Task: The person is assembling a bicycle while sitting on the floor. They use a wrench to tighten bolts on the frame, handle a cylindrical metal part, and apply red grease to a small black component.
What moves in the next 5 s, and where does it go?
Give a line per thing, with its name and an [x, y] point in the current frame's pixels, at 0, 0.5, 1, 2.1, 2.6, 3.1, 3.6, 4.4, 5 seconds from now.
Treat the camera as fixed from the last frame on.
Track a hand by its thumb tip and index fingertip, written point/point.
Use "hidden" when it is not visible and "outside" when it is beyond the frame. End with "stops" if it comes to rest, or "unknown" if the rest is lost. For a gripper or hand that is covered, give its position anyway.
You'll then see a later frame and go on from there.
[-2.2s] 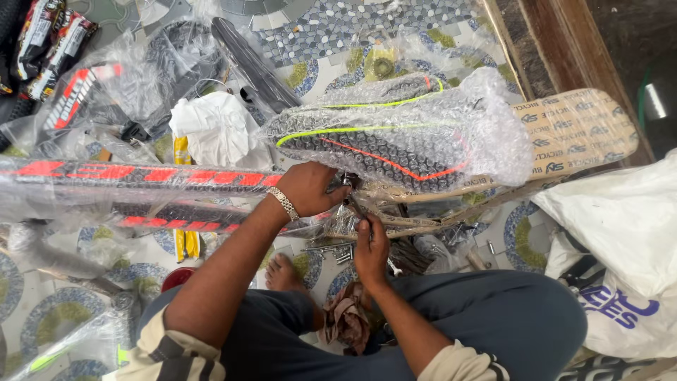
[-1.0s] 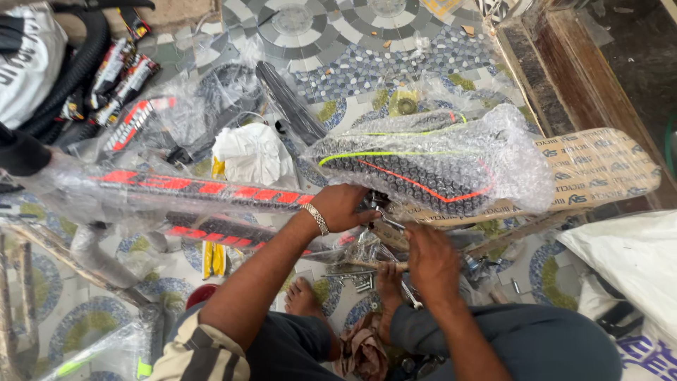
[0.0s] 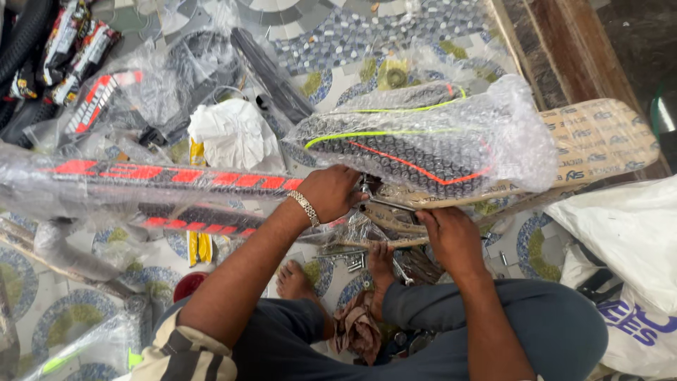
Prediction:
silver ring wrench: [400, 207] [408, 207] [349, 213] hidden [317, 223] [373, 208] [356, 204] [331, 212] [362, 204]
left hand: [365, 196]/[352, 182] [366, 193]/[351, 182] [366, 188]/[357, 167] [362, 190]/[351, 170] [362, 199]/[358, 161] [361, 196]/[359, 160] [362, 191]/[359, 162] stops
right hand: [420, 215]/[424, 213] [428, 211]/[437, 206] [338, 221]/[328, 231] [318, 210]/[299, 226] [335, 214]/[310, 221] [377, 214]/[380, 232] [357, 203]/[342, 203] [350, 204]/[328, 212] [363, 201]/[354, 221]

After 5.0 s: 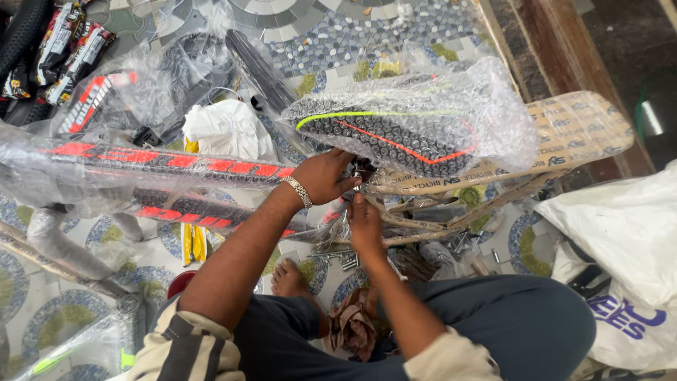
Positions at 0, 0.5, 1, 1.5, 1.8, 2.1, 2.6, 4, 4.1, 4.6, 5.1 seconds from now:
silver ring wrench: [357, 195] [360, 193] [326, 218] [369, 195] [359, 194] [357, 210] [324, 210] [322, 209] [330, 208] [366, 201] [322, 210]
right hand: [358, 192]/[349, 212] [362, 196]/[360, 217] [354, 199]/[333, 210] [372, 195]/[371, 202] [362, 199]/[352, 211] [356, 217]/[348, 232] [333, 206]/[312, 225] [342, 195]/[322, 201] [342, 198]/[325, 196] [365, 205]/[368, 228] [337, 195]/[318, 203]

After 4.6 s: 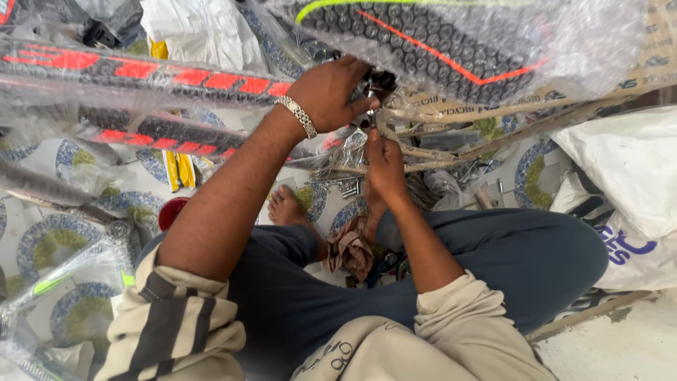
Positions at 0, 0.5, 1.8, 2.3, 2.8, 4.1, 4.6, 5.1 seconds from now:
silver ring wrench: [373, 127] [323, 136] [372, 131] [331, 117] [306, 128] [381, 130] [388, 136] [379, 141]
left hand: [376, 105]/[365, 69] [367, 108]/[361, 81] [378, 107]/[360, 85] [363, 85]/[371, 83] [334, 113]/[332, 101] [351, 116]/[364, 69] [357, 124]/[361, 73] [359, 129]/[368, 79]
right hand: [373, 131]/[374, 158] [341, 118]/[318, 128] [375, 130]/[361, 149] [299, 121]/[281, 124] [275, 129]/[265, 122] [382, 151]/[376, 160] [392, 148]/[391, 162] [379, 152]/[372, 168]

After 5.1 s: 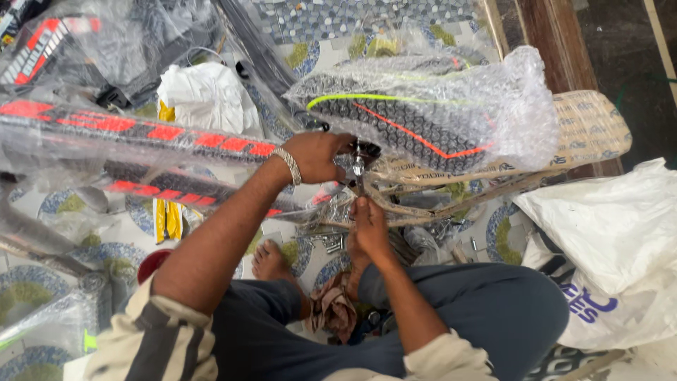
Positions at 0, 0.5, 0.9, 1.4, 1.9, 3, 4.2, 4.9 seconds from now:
silver ring wrench: [360, 188] [326, 176] [307, 179] [281, 183] [349, 179] [358, 194] [333, 183] [345, 196]
left hand: [343, 176]/[351, 136] [339, 167]/[344, 154] [354, 167]/[343, 140] [355, 163]/[340, 154] [345, 155]/[337, 149] [359, 174]/[347, 163] [348, 166]/[338, 142] [349, 167]/[342, 154]
right hand: [361, 198]/[354, 213] [317, 177]/[296, 187] [320, 167]/[298, 148] [276, 182]/[271, 169] [347, 193]/[345, 204] [358, 200]/[352, 210] [294, 182]/[291, 185] [339, 203]/[333, 210]

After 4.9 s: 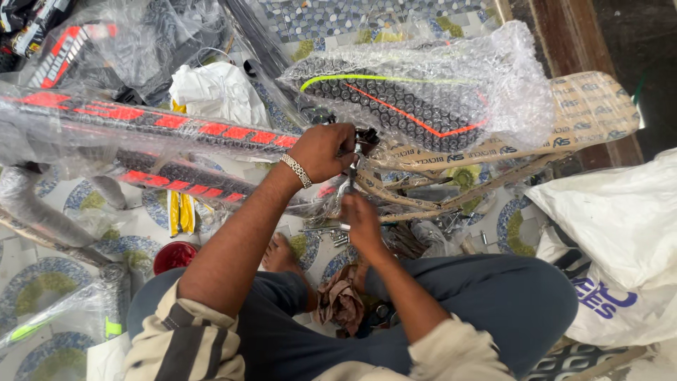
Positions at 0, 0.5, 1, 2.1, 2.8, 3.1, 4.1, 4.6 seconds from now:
silver ring wrench: [350, 188] [368, 181] hidden [353, 186] hidden hidden [383, 184] [376, 192]
left hand: [352, 158]/[345, 145] [359, 154]/[359, 128] [361, 162]/[355, 145] [381, 162]/[378, 136] [399, 153]/[401, 121] [387, 158]/[388, 128] [370, 163]/[369, 142] [373, 169]/[363, 158]
right hand: [344, 195]/[339, 202] [372, 186]/[362, 197] [316, 179]/[295, 189] [356, 174]/[339, 185] [344, 154]/[340, 150] [339, 176]/[337, 165] [386, 188]/[383, 205] [380, 193]/[373, 209]

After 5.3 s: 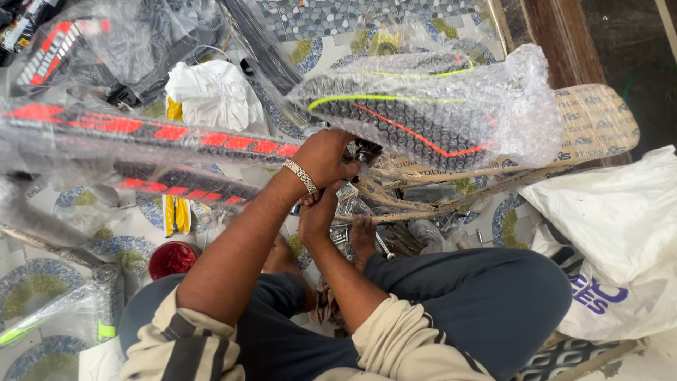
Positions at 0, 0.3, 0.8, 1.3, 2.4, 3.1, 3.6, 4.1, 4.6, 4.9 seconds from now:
silver ring wrench: [328, 188] [345, 185] [367, 181] [363, 188] [363, 185] [349, 185] [338, 185] [362, 197] hidden hidden
left hand: [357, 168]/[351, 145] [360, 170]/[353, 147] [360, 163]/[352, 141] [358, 171]/[346, 161] [361, 168]/[346, 157] [351, 175]/[334, 167] [351, 178]/[342, 157] [359, 173]/[346, 163] [359, 183]/[344, 184] [351, 174]/[331, 169]
right hand: [344, 177]/[320, 187] [333, 171]/[324, 182] [367, 184]/[369, 205] [368, 194]/[361, 214] [365, 186]/[362, 206] [307, 179]/[309, 169] [313, 190]/[311, 187] [362, 201]/[355, 210] [327, 208]/[321, 206] [298, 189]/[296, 181]

